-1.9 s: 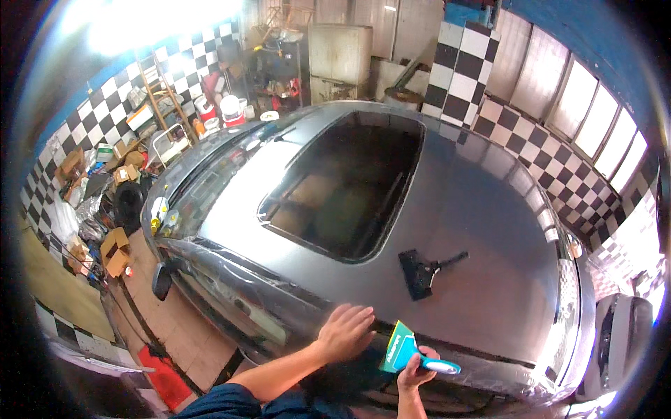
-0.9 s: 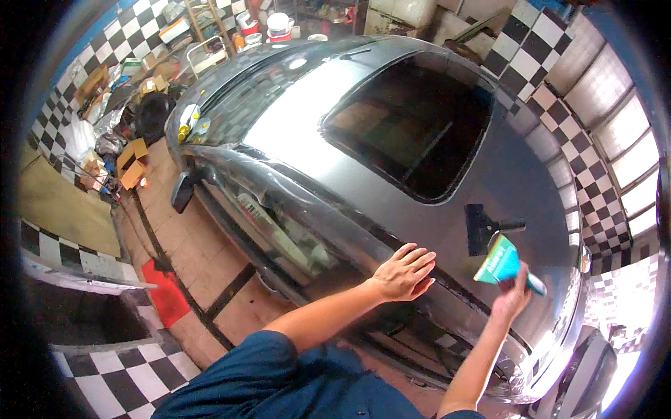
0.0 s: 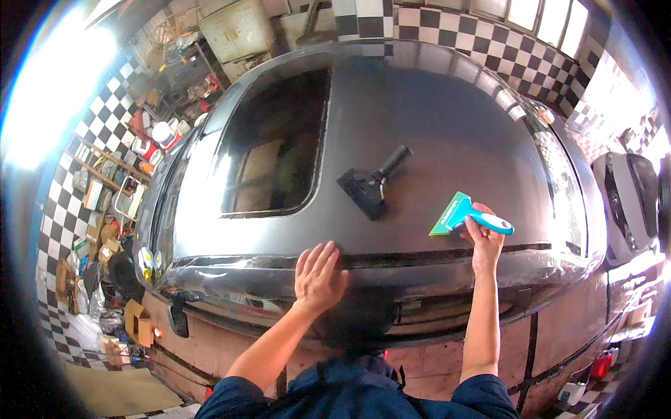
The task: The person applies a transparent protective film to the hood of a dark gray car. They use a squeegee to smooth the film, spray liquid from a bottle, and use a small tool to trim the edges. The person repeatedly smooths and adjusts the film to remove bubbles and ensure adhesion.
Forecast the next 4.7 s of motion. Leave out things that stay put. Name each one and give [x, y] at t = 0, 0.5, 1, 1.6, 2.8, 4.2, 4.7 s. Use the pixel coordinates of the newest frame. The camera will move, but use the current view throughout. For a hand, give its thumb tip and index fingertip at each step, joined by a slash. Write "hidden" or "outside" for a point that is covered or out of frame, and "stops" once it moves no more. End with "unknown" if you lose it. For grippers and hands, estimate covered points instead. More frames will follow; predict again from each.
teal squeegee: [465, 215] [477, 219] [313, 160] [287, 142] stops
black squeegee: [373, 183] [373, 183] [373, 183] [373, 183] [339, 213] [358, 178] [495, 184]
left hand: [342, 271]/[337, 250] [346, 269]/[340, 248] [352, 269]/[342, 250] [358, 269]/[347, 248] [285, 255]/[279, 247] [314, 248]/[308, 234] [317, 245]/[309, 232]
right hand: [468, 217]/[476, 206] [485, 214]/[487, 208] [307, 153]/[313, 150] [419, 166]/[397, 152] [331, 218]/[355, 207] [345, 164]/[369, 167] [480, 172]/[499, 182]

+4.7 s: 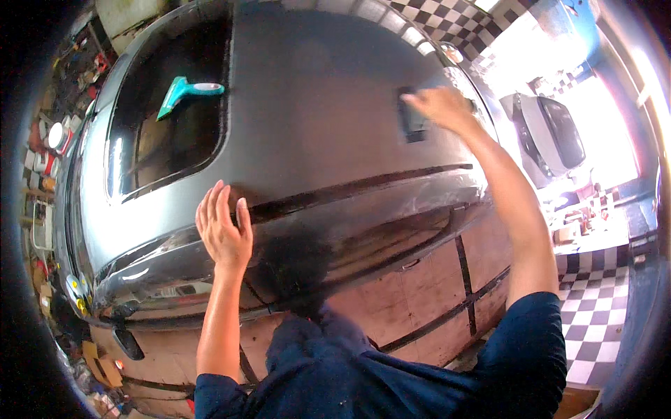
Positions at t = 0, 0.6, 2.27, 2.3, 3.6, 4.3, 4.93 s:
black squeegee: [419, 111] [433, 137] [481, 170] [481, 157] [385, 36] [290, 9] [319, 115]
left hand: [239, 201]/[226, 188] [260, 201]/[252, 183] [274, 201]/[267, 186] [278, 201]/[271, 187] [253, 235]/[246, 224] [260, 236]/[247, 219] [261, 223]/[244, 206]
right hand: [406, 98]/[424, 108] [428, 123]/[442, 135] [474, 155]/[491, 162] [478, 150]/[493, 156] [364, 28]/[370, 34] [267, 8]/[276, 9] [273, 113]/[285, 105]

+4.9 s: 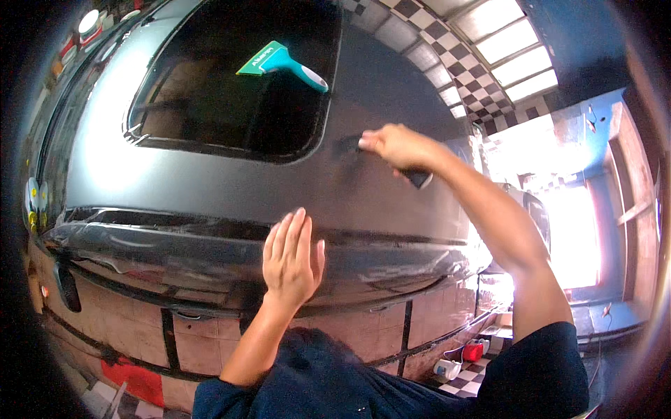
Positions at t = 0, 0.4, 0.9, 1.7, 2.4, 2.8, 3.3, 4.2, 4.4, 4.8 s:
black squeegee: [401, 166] [418, 255] [463, 117] [435, 130] [457, 237] [406, 135] [466, 169] [468, 188] [446, 155] [455, 255]
left hand: [317, 243]/[307, 220] [318, 228]/[315, 217] [318, 233]/[307, 210] [310, 240]/[296, 218] [318, 224]/[306, 202] [312, 224]/[304, 203] [310, 227]/[304, 205] [306, 227]/[300, 206] [297, 228]/[294, 208] [309, 226]/[302, 204]
right hand: [363, 142]/[365, 137] [386, 237]/[389, 227] [458, 123]/[458, 103] [447, 141]/[436, 119] [468, 250]/[451, 228] [411, 143]/[399, 119] [468, 180]/[461, 158] [472, 203]/[466, 182] [457, 170]/[450, 148] [467, 266]/[458, 243]

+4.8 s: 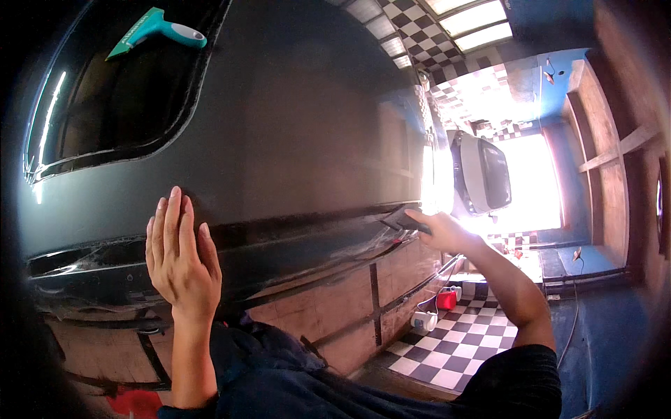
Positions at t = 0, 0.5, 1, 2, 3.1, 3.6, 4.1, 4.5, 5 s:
black squeegee: [405, 221] [361, 98] [429, 169] [391, 108] [408, 202] [222, 122] stops
left hand: [199, 225]/[185, 199] [175, 233]/[166, 206] [185, 230]/[172, 202] [195, 226]/[184, 200] [201, 227]/[186, 202] [194, 215]/[182, 195] [218, 236]/[212, 237] [220, 237]/[212, 245] [214, 221]/[199, 198]
right hand: [422, 233]/[407, 206] [385, 105]/[361, 83] [438, 179]/[431, 159] [412, 125]/[401, 107] [417, 218]/[407, 186] [229, 156]/[237, 112] [359, 367]/[358, 364] [339, 357]/[336, 350] [302, 301]/[299, 300]

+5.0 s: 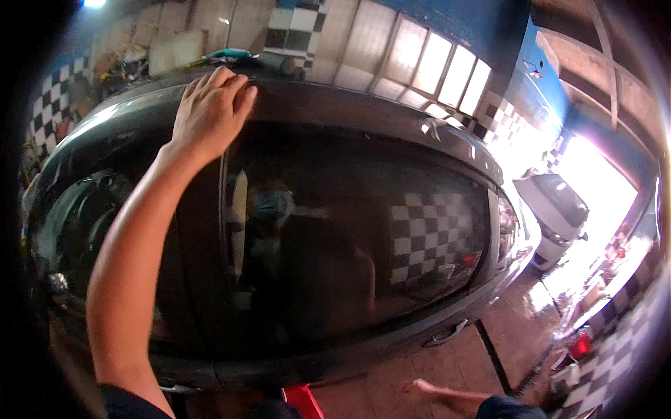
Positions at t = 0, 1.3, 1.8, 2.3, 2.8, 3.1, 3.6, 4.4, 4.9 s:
white spray bottle with gray trigger: [445, 131] [445, 131] [445, 131] [445, 131] [445, 131] [445, 131] [445, 131] [424, 126] [482, 147]
left hand: [248, 92]/[240, 78] [514, 251]/[521, 234] [523, 268]/[524, 259] [539, 259]/[539, 252] [535, 231]/[535, 224] [535, 220]/[535, 214] [529, 219]/[528, 215] [532, 221]/[531, 223] [531, 221]/[532, 222]
right hand: [410, 389]/[406, 390] [528, 294]/[527, 284] [542, 310]/[541, 305] [535, 325]/[533, 323] [540, 295]/[539, 296] [521, 237]/[520, 237] [481, 162]/[477, 155] [423, 137]/[420, 127] [481, 151]/[471, 151]

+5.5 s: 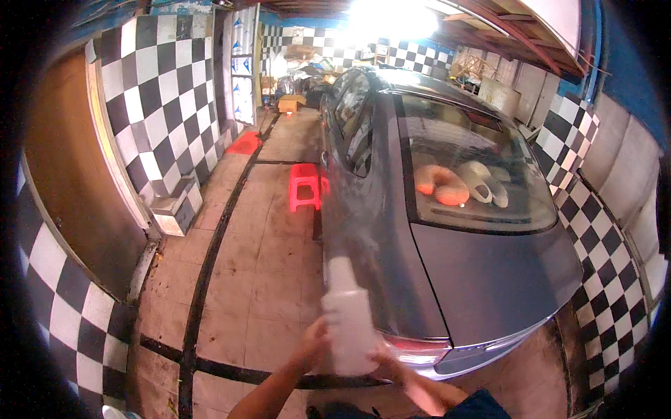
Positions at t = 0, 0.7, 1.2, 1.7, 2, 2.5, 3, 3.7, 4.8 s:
white spray bottle with gray trigger: [347, 319] [243, 194] [269, 152] [287, 156] [286, 180] [250, 198] [257, 195] [298, 141] [342, 62]
red plastic stool: [305, 186] [305, 186] [305, 186] [305, 186] [305, 186] [302, 182] [295, 203] stops
left hand: [333, 335]/[340, 318] [250, 226]/[241, 210] [271, 200]/[277, 185] [264, 183]/[263, 191] [271, 185]/[273, 190] [288, 183]/[292, 188] [279, 193]/[277, 199] [338, 94]/[342, 91] [379, 88]/[384, 87]
right hand: [372, 352]/[353, 333] [258, 201]/[275, 184] [284, 169]/[299, 163] [296, 182]/[304, 180] [286, 195]/[291, 201] [256, 203]/[259, 211] [258, 201]/[265, 207] [302, 162]/[312, 165] [352, 74]/[359, 79]

